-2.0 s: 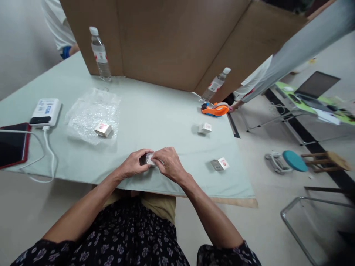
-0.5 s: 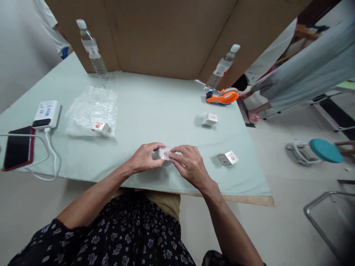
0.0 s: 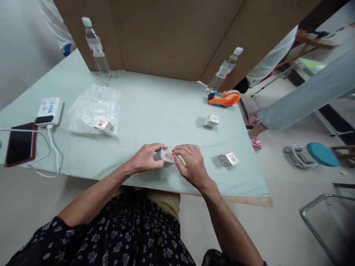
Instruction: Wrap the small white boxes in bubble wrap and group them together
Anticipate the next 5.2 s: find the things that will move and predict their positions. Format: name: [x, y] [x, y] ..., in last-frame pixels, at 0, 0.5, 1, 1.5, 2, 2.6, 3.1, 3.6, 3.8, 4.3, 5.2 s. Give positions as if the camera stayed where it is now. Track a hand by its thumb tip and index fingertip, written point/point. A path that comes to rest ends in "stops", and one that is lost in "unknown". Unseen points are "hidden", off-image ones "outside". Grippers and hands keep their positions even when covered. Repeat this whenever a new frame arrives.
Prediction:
small white box in bubble wrap: [166, 157] [167, 152] [192, 125] [200, 121] [201, 122] [189, 138] [179, 141] [180, 150] [181, 154] [182, 151] [199, 120]
left hand: [162, 161]/[169, 150] [163, 156]/[167, 145] [192, 121]/[190, 118] [200, 115]/[195, 112] [199, 119]/[194, 110] [182, 143]/[191, 119] [176, 146]/[187, 124] [175, 153]/[184, 132] [176, 156]/[185, 136] [182, 151]/[185, 134] [199, 115]/[195, 108]
right hand: [174, 155]/[171, 157] [185, 159]/[181, 159] [195, 166]/[191, 167] [197, 168]/[192, 167] [196, 168]/[192, 167] [207, 148]/[202, 144] [190, 144]/[185, 143] [190, 146]/[188, 149] [192, 146]/[190, 149] [197, 142]/[192, 144] [202, 159]/[198, 158]

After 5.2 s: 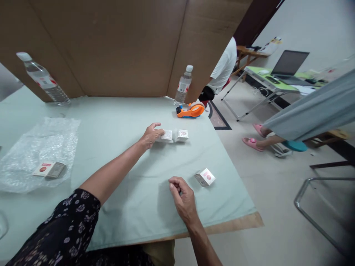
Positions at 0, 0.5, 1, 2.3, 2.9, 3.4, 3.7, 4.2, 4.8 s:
small white box with red logo: [49, 170] [49, 170] [49, 170] [63, 159] [103, 186] [107, 178] [107, 177] [94, 189] [95, 186]
clear bubble wrap sheet: [40, 155] [40, 155] [40, 155] [28, 165] [91, 189] [89, 194] [89, 197] [88, 181] [96, 177]
left hand: [164, 132]/[161, 124] [168, 133]/[165, 124] [159, 144]/[156, 133] [46, 182]/[60, 176] [89, 226]/[99, 218] [86, 230]/[94, 225] [86, 227]/[94, 223] [82, 208]/[87, 208] [89, 189]/[90, 189]
right hand: [172, 184]/[169, 182] [172, 185]/[169, 182] [171, 184]/[168, 181] [63, 164]/[66, 153] [105, 192]/[103, 178] [106, 184]/[106, 169] [110, 186]/[108, 166] [107, 187]/[108, 167] [116, 166]/[119, 166]

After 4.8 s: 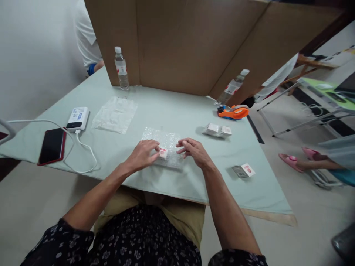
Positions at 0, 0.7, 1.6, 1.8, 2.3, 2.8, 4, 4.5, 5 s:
small white box with red logo: [162, 153] [160, 153] [163, 157] [163, 157] [160, 159] [159, 161] [167, 163] [169, 166] hidden
clear bubble wrap sheet: [163, 147] [158, 151] [162, 147] [162, 147] [158, 145] [161, 148] [173, 154] [170, 156] [165, 154]
left hand: [157, 154]/[158, 155] [150, 171]/[152, 172] [159, 153]/[160, 154] [159, 153]/[159, 154] [156, 154]/[156, 155] [141, 154]/[140, 151] [162, 160]/[162, 163] [165, 165]/[164, 164] [166, 165]/[165, 164]
right hand: [179, 142]/[177, 145] [162, 161]/[162, 147] [174, 149]/[175, 151] [169, 156]/[167, 155] [161, 164]/[160, 160] [161, 166]/[162, 162] [181, 164]/[181, 160] [175, 164]/[183, 156] [170, 159]/[170, 161]

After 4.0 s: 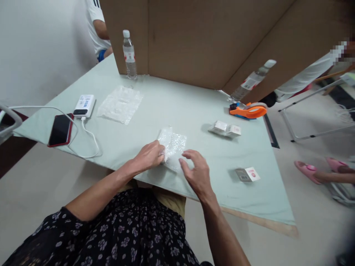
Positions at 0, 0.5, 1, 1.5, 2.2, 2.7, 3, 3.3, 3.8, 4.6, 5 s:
clear bubble wrap sheet: [172, 149] [170, 151] [164, 148] [162, 145] [164, 149] [166, 150] [166, 149] [166, 151] [167, 156] [165, 157] [162, 155]
left hand: [161, 154]/[161, 156] [164, 158]/[163, 158] [165, 159]/[164, 158] [165, 160]/[167, 157] [166, 160]/[167, 154] [165, 161]/[170, 145] [166, 161]/[171, 154] [166, 160]/[170, 155] [165, 160]/[166, 152] [163, 157]/[164, 152] [163, 158]/[165, 147]
right hand: [180, 160]/[180, 156] [175, 159]/[184, 152] [169, 153]/[170, 155] [167, 162]/[162, 156] [173, 154]/[170, 151] [169, 143]/[174, 140] [170, 141]/[174, 140] [167, 141]/[174, 143] [170, 142]/[170, 144] [164, 163]/[163, 154] [166, 153]/[167, 156]

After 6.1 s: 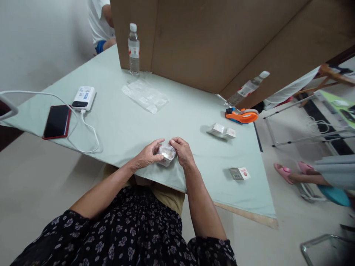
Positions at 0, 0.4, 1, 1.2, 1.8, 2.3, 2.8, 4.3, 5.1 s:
small white box with red logo: [166, 154] [166, 155] [165, 158] [166, 157] [180, 153] [223, 147] stops
small white box with red logo: [240, 174] [240, 174] [240, 174] [240, 174] [240, 174] [240, 174] [240, 174] [253, 185] [162, 147]
clear bubble wrap sheet: [166, 154] [166, 155] [165, 156] [166, 155] [180, 152] [222, 147] stops
clear bubble wrap sheet: [145, 96] [145, 96] [145, 96] [145, 96] [145, 96] [145, 96] [145, 96] [161, 138] [159, 147]
left hand: [165, 157]/[165, 140] [165, 154]/[166, 139] [167, 151]/[167, 141] [167, 150]/[167, 141] [179, 148]/[177, 137] [221, 143]/[216, 133] [191, 141]/[194, 134] [155, 160]/[160, 154] [145, 170]/[152, 166]
right hand: [170, 140]/[171, 143] [170, 147]/[168, 148] [170, 151]/[164, 153] [168, 156]/[165, 150] [194, 156]/[195, 148] [219, 180]/[216, 175] [213, 180]/[211, 176] [240, 182]/[256, 178] [160, 153]/[159, 141]

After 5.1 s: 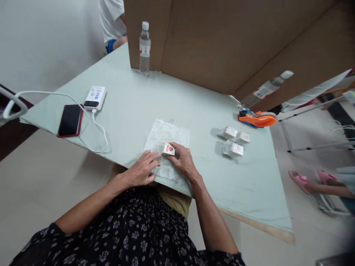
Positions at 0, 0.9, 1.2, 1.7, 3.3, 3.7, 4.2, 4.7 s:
small white box with red logo: [170, 150] [171, 149] [170, 149] [169, 156] [171, 158] [173, 161] [172, 160] hidden
clear bubble wrap sheet: [167, 150] [171, 141] [171, 140] [172, 146] [179, 147] [177, 150] [176, 149] [172, 146]
left hand: [153, 172]/[160, 168] [166, 148]/[162, 145] [168, 146]/[166, 147] [168, 151]/[165, 152] unknown
right hand: [168, 155]/[167, 143] [180, 149]/[180, 150] [178, 150]/[179, 152] [183, 160]/[182, 155] [174, 167]/[168, 162] [183, 167]/[192, 158] [178, 159]/[186, 149] [173, 156]/[174, 146]

